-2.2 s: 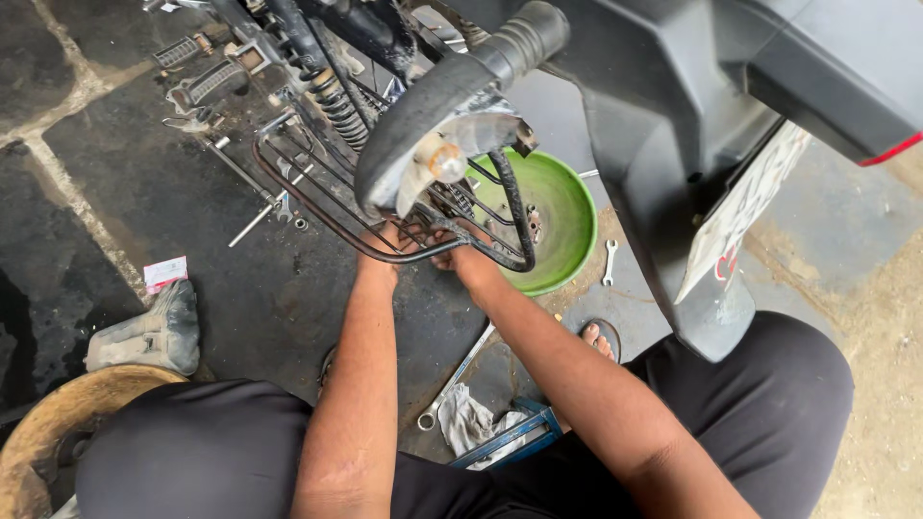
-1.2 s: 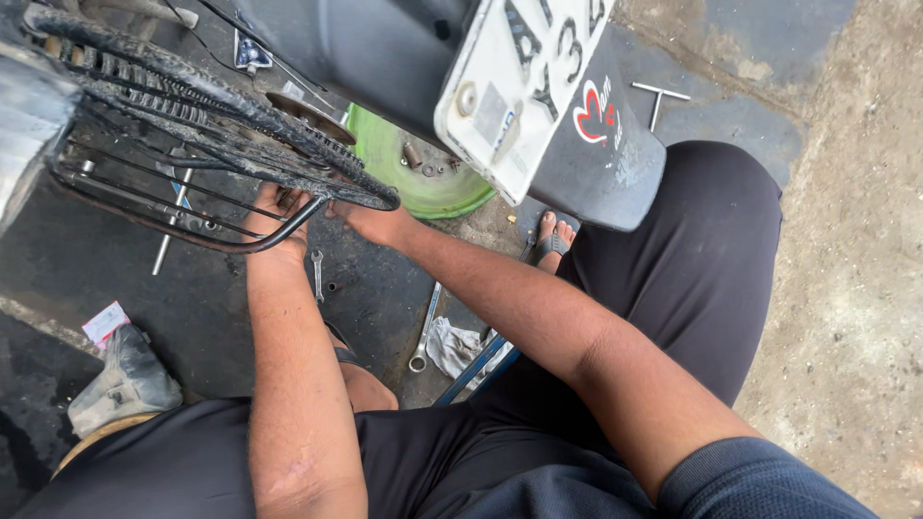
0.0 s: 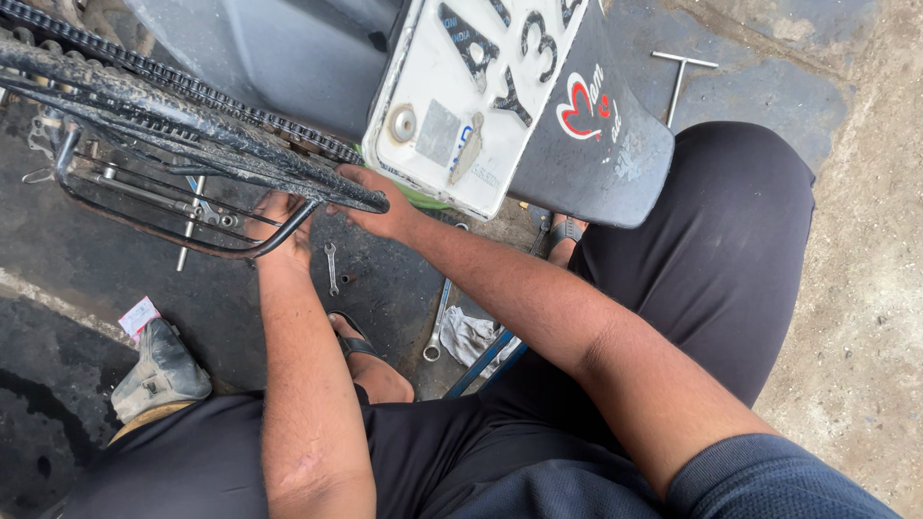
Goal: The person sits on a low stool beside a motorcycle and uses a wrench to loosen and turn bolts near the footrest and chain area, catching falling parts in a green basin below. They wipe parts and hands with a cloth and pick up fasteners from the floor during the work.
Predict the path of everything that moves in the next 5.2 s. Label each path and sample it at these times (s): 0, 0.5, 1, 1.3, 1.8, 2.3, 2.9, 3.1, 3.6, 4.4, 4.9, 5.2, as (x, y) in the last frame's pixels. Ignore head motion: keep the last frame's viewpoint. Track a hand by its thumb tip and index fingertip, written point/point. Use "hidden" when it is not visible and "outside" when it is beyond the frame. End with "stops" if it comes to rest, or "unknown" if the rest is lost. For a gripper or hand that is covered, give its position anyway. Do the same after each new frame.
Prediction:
left hand: (284, 182)/(284, 181) (281, 186)/(288, 182) (288, 183)/(282, 173) (277, 184)/(280, 176) (282, 181)/(286, 172) (272, 177)/(282, 162) (286, 178)/(281, 161) (287, 179)/(282, 161) (288, 172)/(284, 165) (294, 182)/(287, 186) (295, 166)/(290, 161) (276, 171)/(280, 163)
right hand: (332, 204)/(330, 181) (329, 200)/(328, 194) (320, 198)/(318, 190) (323, 195)/(319, 186) (323, 189)/(320, 175) (344, 179)/(344, 167) (345, 176)/(346, 168) (345, 173)/(347, 164) (352, 167)/(356, 161) (329, 187)/(331, 183) (336, 179)/(329, 186) (338, 170)/(323, 180)

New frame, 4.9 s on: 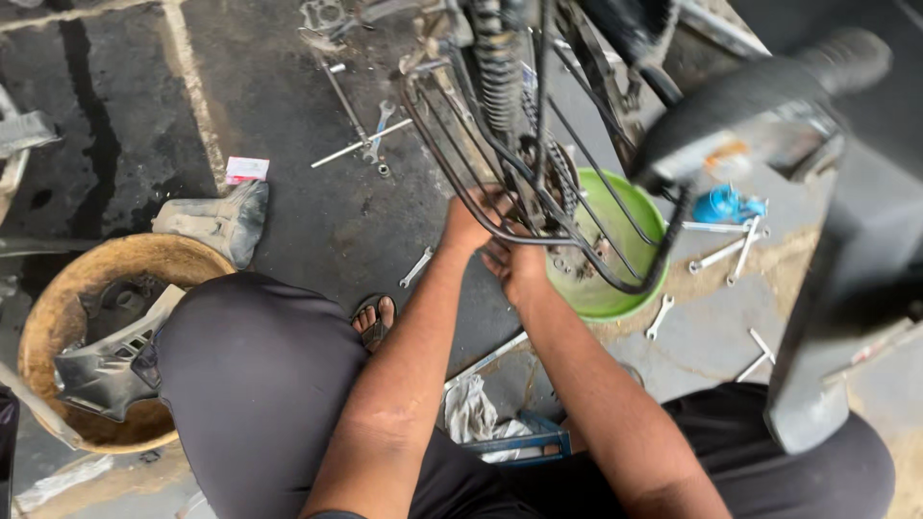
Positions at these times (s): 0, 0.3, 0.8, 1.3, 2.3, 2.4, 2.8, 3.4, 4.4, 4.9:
left hand: (515, 196)/(510, 188) (494, 185)/(498, 182) (490, 188)/(496, 188) (499, 185)/(497, 207) (500, 199)/(494, 189) (501, 196)/(499, 190) (499, 189)/(499, 192) (499, 200)/(497, 185) (501, 200)/(501, 183) (504, 170)/(495, 207)
right hand: (512, 223)/(501, 221) (517, 218)/(500, 214) (503, 217)/(497, 210) (508, 217)/(500, 208) (499, 223)/(483, 215) (499, 222)/(481, 217) (494, 225)/(479, 224) (490, 226)/(475, 226) (486, 235)/(476, 232) (495, 234)/(487, 237)

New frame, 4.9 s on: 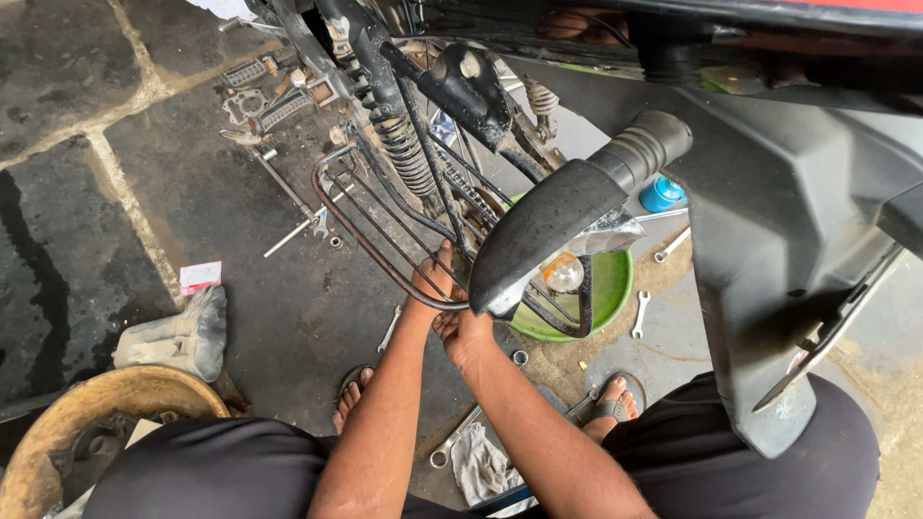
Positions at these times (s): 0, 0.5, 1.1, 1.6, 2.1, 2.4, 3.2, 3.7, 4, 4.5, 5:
white cloth rag: (483, 466) (483, 466) (483, 466) (483, 466) (483, 466) (482, 480) (452, 346) (474, 334) (439, 339) (428, 327) (405, 328)
left hand: (446, 229)/(449, 262) (441, 226)/(452, 248) (449, 232)/(446, 247) (438, 226)/(457, 248) (436, 224)/(461, 244) (404, 271)/(432, 293) (449, 281)/(488, 323) (441, 295)/(460, 306) (453, 320)/(445, 316) (422, 291)/(436, 298) (413, 298)/(425, 297)
right hand: (458, 286)/(451, 290) (455, 284)/(450, 292) (456, 296)/(451, 301) (454, 327)/(453, 331) (416, 274)/(421, 271) (428, 420)/(429, 427) (462, 304)/(462, 301) (500, 296)/(470, 292) (453, 325)/(440, 313) (450, 317)/(445, 321) (400, 338)/(401, 338)

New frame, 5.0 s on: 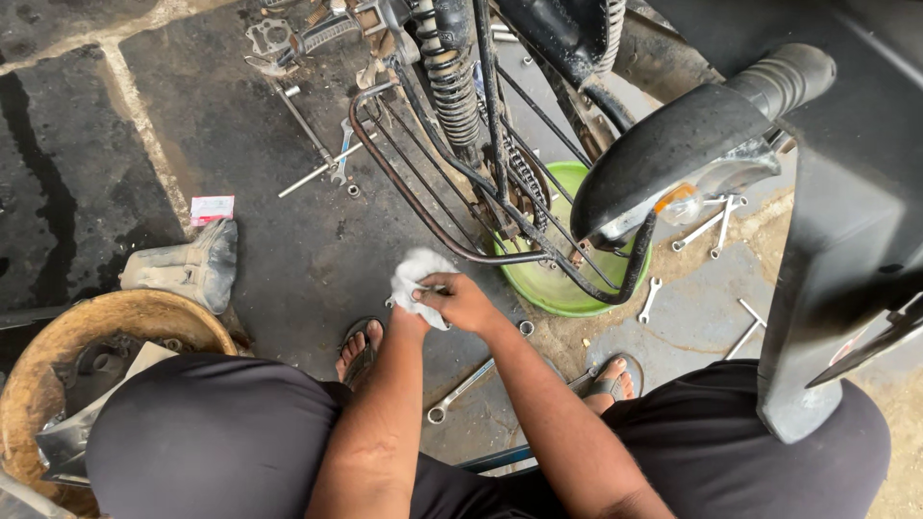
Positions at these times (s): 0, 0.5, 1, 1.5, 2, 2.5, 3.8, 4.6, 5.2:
white cloth rag: (421, 283) (467, 247) (459, 240) (468, 235) (472, 225) (473, 224) (489, 250) (392, 265) (467, 282)
left hand: (433, 253)/(445, 254) (493, 205)/(489, 202) (453, 188)/(468, 183) (460, 198)/(465, 205) (475, 202)/(469, 206) (480, 200)/(471, 216) (473, 208)/(485, 211) (404, 240)/(391, 228) (497, 211)/(469, 214)
right hand: (418, 291)/(418, 291) (499, 264)/(491, 273) (489, 247)/(483, 256) (486, 247)/(476, 256) (484, 251)/(473, 260) (480, 253)/(470, 266) (513, 247)/(496, 242) (482, 205)/(477, 204) (480, 211)/(469, 207)

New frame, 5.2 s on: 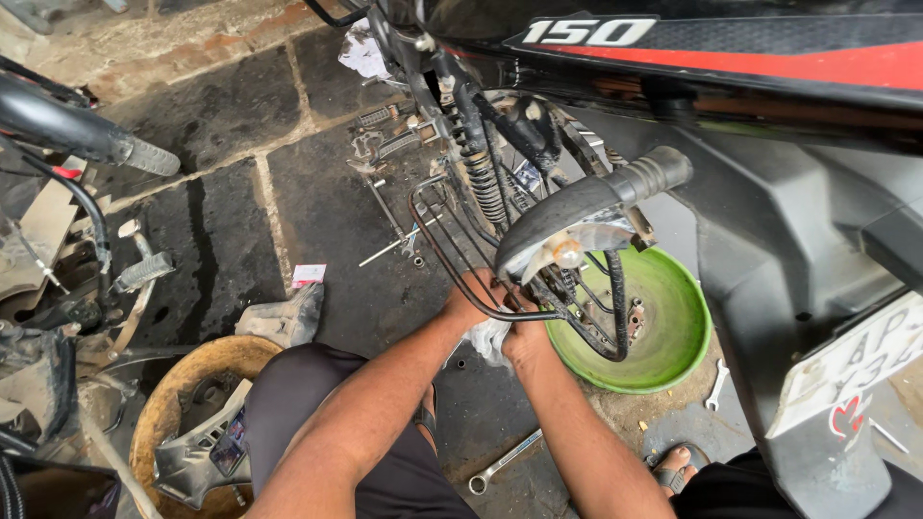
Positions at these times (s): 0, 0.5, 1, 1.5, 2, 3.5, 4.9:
left hand: (519, 279)/(498, 281) (539, 257)/(543, 229) (537, 277)/(528, 243) (530, 271)/(514, 245) (533, 271)/(520, 257) (520, 292)/(507, 286) (547, 291)/(514, 266)
right hand: (509, 280)/(499, 276) (512, 282)/(504, 276) (518, 294)/(513, 287) (519, 291)/(514, 288) (515, 293)/(515, 286) (529, 307)/(522, 308) (512, 316)/(506, 318)

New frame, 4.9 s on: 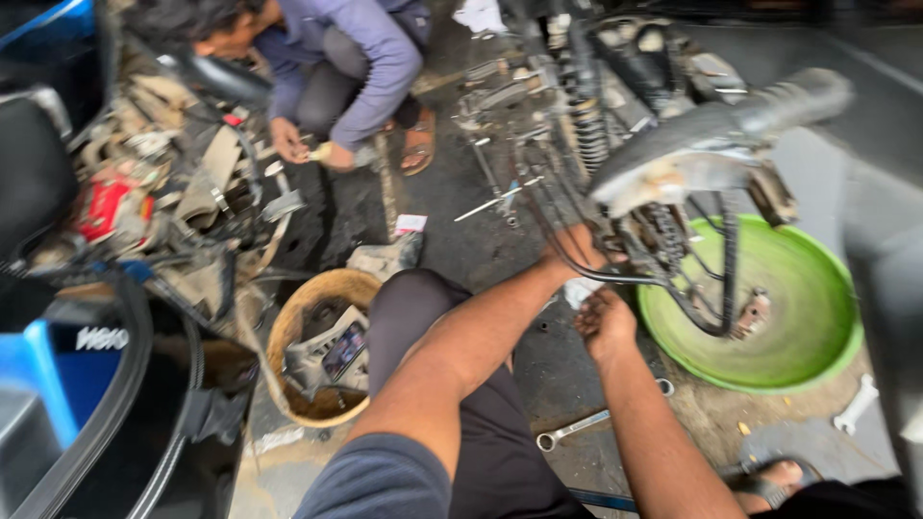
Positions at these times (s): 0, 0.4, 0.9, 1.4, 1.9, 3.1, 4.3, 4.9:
left hand: (639, 255)/(607, 226) (634, 236)/(622, 233) (640, 227)/(643, 247) (628, 251)/(615, 241) (617, 245)/(609, 238) (621, 255)/(616, 217) unknown
right hand: (598, 279)/(591, 280) (599, 275)/(591, 275) (599, 281)/(595, 282) (602, 292)/(595, 286) (597, 293)/(591, 287) (598, 308)/(590, 305) unknown

